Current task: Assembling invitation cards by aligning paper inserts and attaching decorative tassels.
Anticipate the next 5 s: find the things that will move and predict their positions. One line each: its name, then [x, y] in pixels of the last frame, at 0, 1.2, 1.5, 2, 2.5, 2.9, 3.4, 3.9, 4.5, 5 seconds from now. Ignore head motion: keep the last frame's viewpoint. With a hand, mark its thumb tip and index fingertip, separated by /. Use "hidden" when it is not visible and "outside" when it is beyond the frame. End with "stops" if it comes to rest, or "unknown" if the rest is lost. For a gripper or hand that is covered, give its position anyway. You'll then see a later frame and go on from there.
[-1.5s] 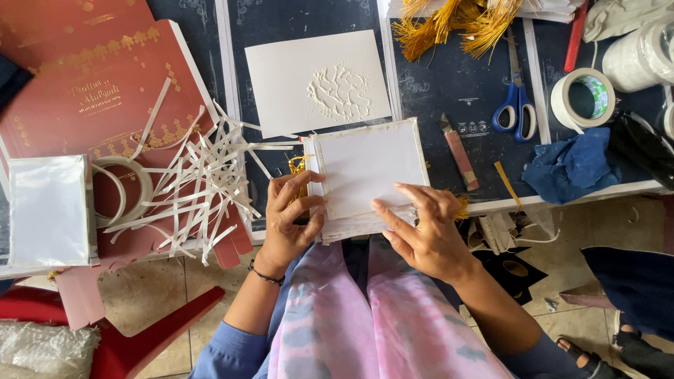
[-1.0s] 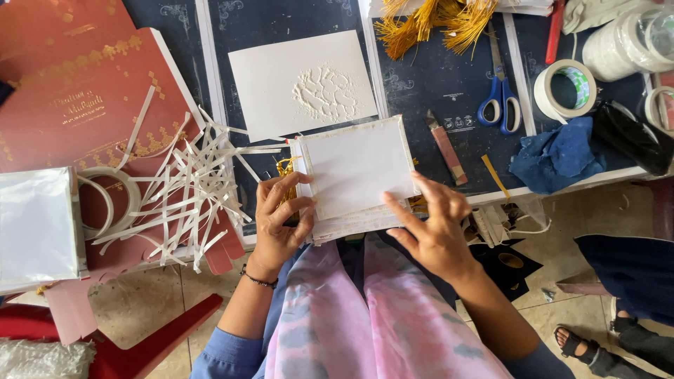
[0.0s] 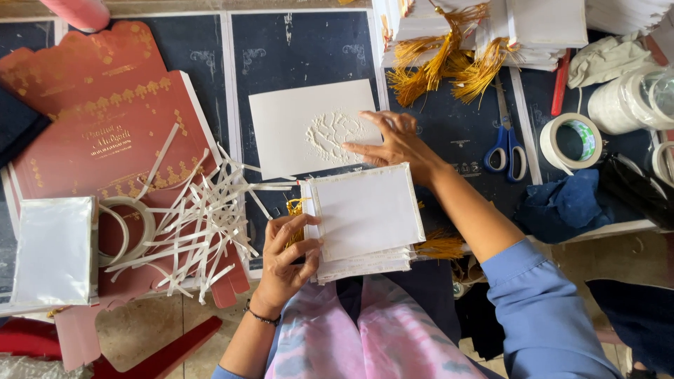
white booklet with gold tassel: [364, 211] [364, 211] [364, 211] [364, 210] [420, 190] [530, 158] [367, 219] [364, 213] stops
craft knife with reddish handle: [451, 199] [451, 199] [451, 199] [451, 199] [451, 199] [451, 199] [451, 199] [451, 192] [466, 254] [368, 278]
left hand: [317, 249]/[321, 246] [315, 248]/[320, 243] [316, 247]/[320, 244] [311, 251]/[319, 240] [300, 253]/[302, 214] [314, 207]/[312, 173] [307, 214]/[310, 194] [300, 253]/[307, 242] [335, 262]/[342, 255] [308, 261]/[317, 256]
right hand: [364, 158]/[348, 147] [327, 294]/[325, 252] [424, 262]/[429, 230] [412, 223]/[415, 212] [470, 210]/[482, 198] [537, 225]/[563, 211] [333, 257]/[330, 261] [449, 192]/[464, 173] [464, 262]/[460, 243] [368, 284]/[350, 256]

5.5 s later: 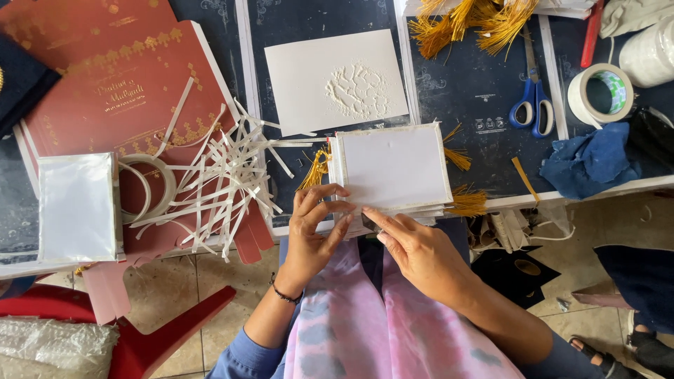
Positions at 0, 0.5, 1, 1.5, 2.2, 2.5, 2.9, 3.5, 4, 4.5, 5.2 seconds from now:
craft knife with reddish handle: hidden hidden hidden hidden [382, 222] [383, 223] [383, 220] [395, 221] hidden hidden [504, 212]
left hand: [351, 215]/[354, 210] [354, 213]/[352, 210] [356, 213]/[352, 212] [355, 215]/[353, 212] [359, 215]/[351, 212] [358, 215]/[352, 210] [356, 214]/[352, 208] [357, 221]/[353, 216] [358, 219]/[353, 214] [402, 228]/[408, 199] [440, 210]/[440, 204]
right hand: [382, 236]/[361, 208] [384, 236]/[362, 206] [384, 235]/[361, 207] [388, 226]/[360, 207] [385, 230]/[363, 209] [386, 227]/[366, 208] [383, 227]/[364, 203] [397, 237]/[391, 202] [446, 231]/[450, 197] [455, 231]/[452, 201] [482, 221]/[478, 202]

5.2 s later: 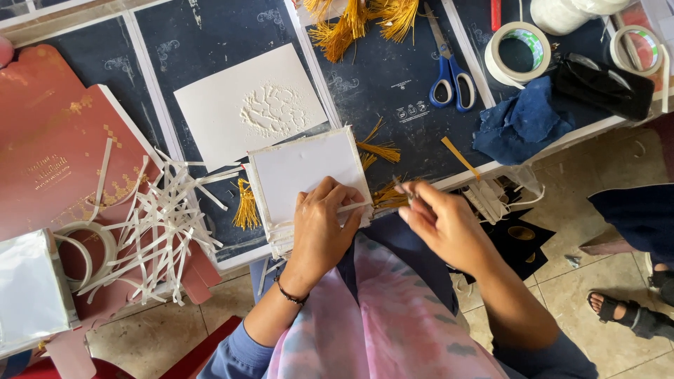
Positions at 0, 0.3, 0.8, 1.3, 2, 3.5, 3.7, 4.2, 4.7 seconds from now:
craft knife with reddish handle: [415, 202] [398, 189] [396, 189] [397, 189] [399, 195] [352, 192] [341, 198] [274, 217] [245, 230]
thin white tape backing strip: [353, 206] [363, 206] [362, 206] [363, 205] hidden [297, 190] [267, 211] [229, 251] [262, 239]
left hand: [363, 212]/[360, 206] [362, 205]/[361, 205] [365, 203]/[362, 205] [364, 201]/[361, 204] [363, 203]/[362, 204] [290, 192]/[293, 197] [264, 214]/[265, 216] [225, 253]/[225, 255] [268, 244]/[256, 241]
right hand: [405, 214]/[400, 195] [373, 201]/[374, 194] [368, 205]/[373, 195] [367, 208]/[374, 197] [395, 204]/[393, 198] [356, 204]/[350, 193] [358, 208]/[346, 192] [310, 211]/[312, 209] [311, 224]/[279, 215]

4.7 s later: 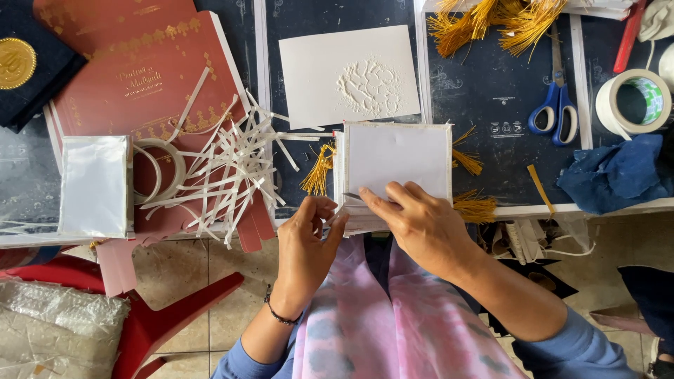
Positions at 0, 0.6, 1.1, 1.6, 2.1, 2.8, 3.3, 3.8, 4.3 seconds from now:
craft knife with reddish handle: [358, 197] [358, 201] [360, 202] hidden hidden hidden [501, 167] stops
thin white tape backing strip: [338, 210] [286, 215] [235, 220] hidden hidden hidden hidden hidden hidden
left hand: [343, 217]/[332, 210] [335, 205]/[337, 210] [261, 192]/[271, 191] [244, 181]/[213, 146] [359, 186]/[354, 142] [352, 172]/[355, 131] [351, 162]/[352, 124] [354, 166]/[353, 129] [356, 169]/[354, 131]
right hand: [390, 209]/[362, 191] [382, 215]/[361, 199] [377, 218]/[360, 202] [476, 179]/[470, 157] [465, 114]/[463, 96] [388, 90]/[370, 74] [496, 180]/[468, 158] [445, 228]/[442, 194] [403, 228]/[384, 198]

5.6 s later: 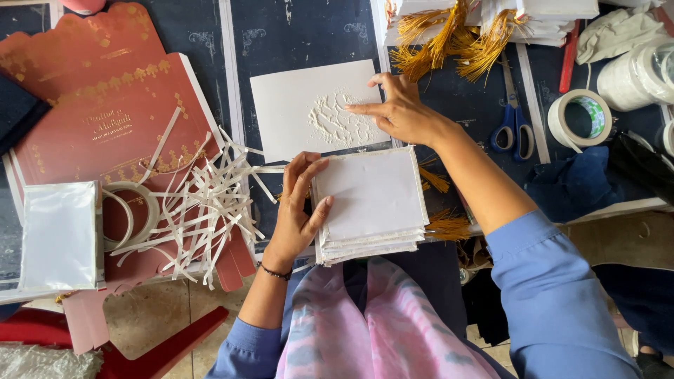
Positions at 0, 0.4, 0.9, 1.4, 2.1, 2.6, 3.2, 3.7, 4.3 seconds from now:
right hand: [378, 115]/[351, 113] [412, 130]/[390, 134] [370, 245]/[342, 234] [413, 245]/[383, 229] [469, 220]/[448, 200] [391, 113]/[356, 114] [405, 110]/[375, 105] [453, 229]/[420, 218] [438, 238]/[415, 217]

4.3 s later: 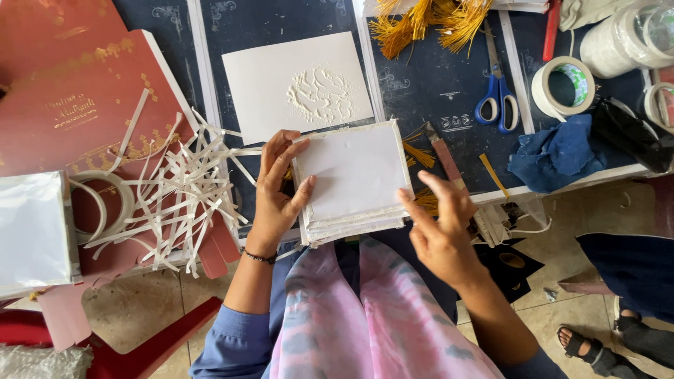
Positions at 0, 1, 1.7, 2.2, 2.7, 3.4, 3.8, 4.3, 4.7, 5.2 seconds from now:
white booklet with gold tassel: [352, 171] [352, 171] [351, 170] [374, 163] [474, 81] [457, 79] stops
craft knife with reddish handle: [445, 158] [445, 158] [445, 158] [445, 158] [445, 158] [448, 149] [460, 181] [349, 225] [408, 205] [404, 205]
left hand: [312, 177]/[305, 140] [316, 177]/[304, 139] [318, 181]/[294, 139] [298, 178]/[303, 145] [304, 171]/[300, 145] [301, 166]/[297, 145] [310, 173]/[298, 145] [316, 180]/[304, 150] stops
right hand: [423, 215]/[398, 193] [447, 208]/[439, 182] [404, 166]/[410, 138] [416, 153]/[413, 148] [508, 101]/[513, 104] [442, 164]/[451, 145] [455, 197]/[454, 179] [373, 244]/[358, 216] [433, 223]/[422, 197] [418, 226]/[400, 199]

